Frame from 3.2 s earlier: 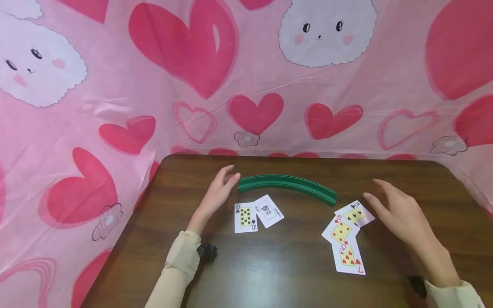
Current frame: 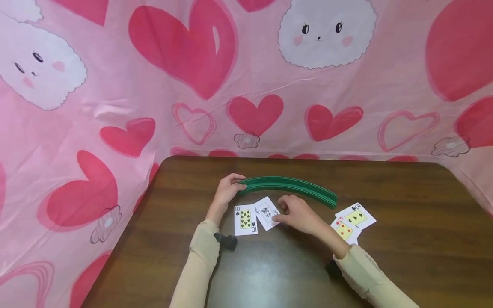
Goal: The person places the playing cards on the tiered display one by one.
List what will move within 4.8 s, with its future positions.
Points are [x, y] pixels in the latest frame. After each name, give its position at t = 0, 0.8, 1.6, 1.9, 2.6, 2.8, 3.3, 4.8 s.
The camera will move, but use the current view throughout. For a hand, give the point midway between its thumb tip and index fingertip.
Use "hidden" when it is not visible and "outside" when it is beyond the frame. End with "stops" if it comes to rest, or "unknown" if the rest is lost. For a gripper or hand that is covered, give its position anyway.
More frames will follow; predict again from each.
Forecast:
joker playing card: [267, 213] [268, 214] [267, 212] [273, 206] [284, 202] [284, 203] [287, 214] [291, 183]
right hand: [276, 214] [273, 216] [274, 216] [279, 212] [289, 209] [290, 209] [288, 208] [297, 181]

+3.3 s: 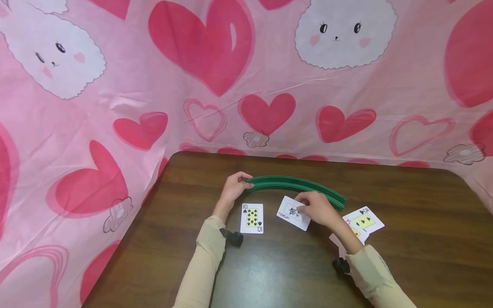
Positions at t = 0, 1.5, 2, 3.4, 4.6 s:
joker playing card: [294, 213] [300, 182] [296, 173] [278, 158] [273, 162]
right hand: [295, 208] [306, 181] [303, 173] [285, 155] [279, 161]

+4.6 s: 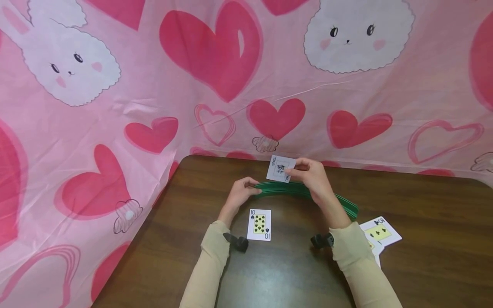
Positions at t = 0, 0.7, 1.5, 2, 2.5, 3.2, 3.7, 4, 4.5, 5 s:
joker playing card: [281, 169] [275, 174] [274, 175] [274, 176] [274, 175] [273, 175] [271, 177] stops
right hand: [287, 167] [282, 174] [281, 174] [281, 174] [281, 174] [280, 175] [278, 175] stops

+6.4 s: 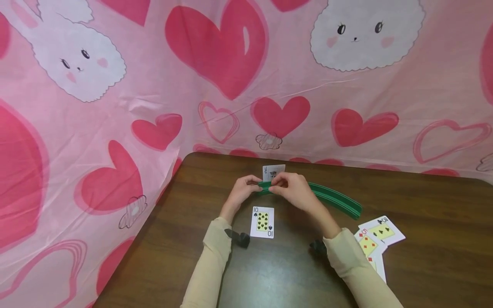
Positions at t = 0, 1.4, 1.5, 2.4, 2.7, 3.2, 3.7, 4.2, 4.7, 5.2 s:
ten of spades card: [263, 222] [264, 225] [264, 225] [292, 183] [295, 178] [298, 173] [297, 170] [293, 170] [291, 171] [285, 176]
right hand: [271, 188] [268, 227] [268, 226] [297, 184] [299, 179] [302, 172] [301, 169] [296, 169] [295, 170] [289, 176]

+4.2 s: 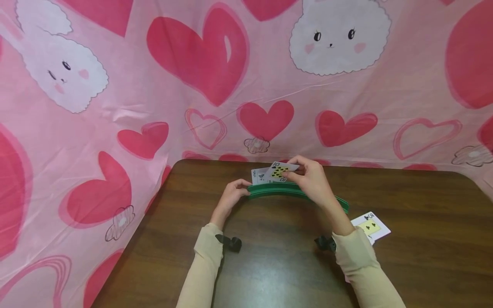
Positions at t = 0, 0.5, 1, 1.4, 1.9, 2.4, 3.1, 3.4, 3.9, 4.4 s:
ten of spades card: [280, 172] [279, 173] [274, 178] [269, 183] [267, 186] stops
right hand: [283, 171] [282, 172] [277, 178] [273, 184] [272, 187] stops

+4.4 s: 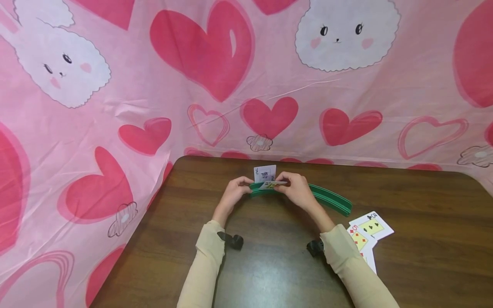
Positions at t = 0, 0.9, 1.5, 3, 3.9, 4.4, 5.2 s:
right hand: [274, 188] [272, 188] [270, 189] [306, 169] [356, 186] unknown

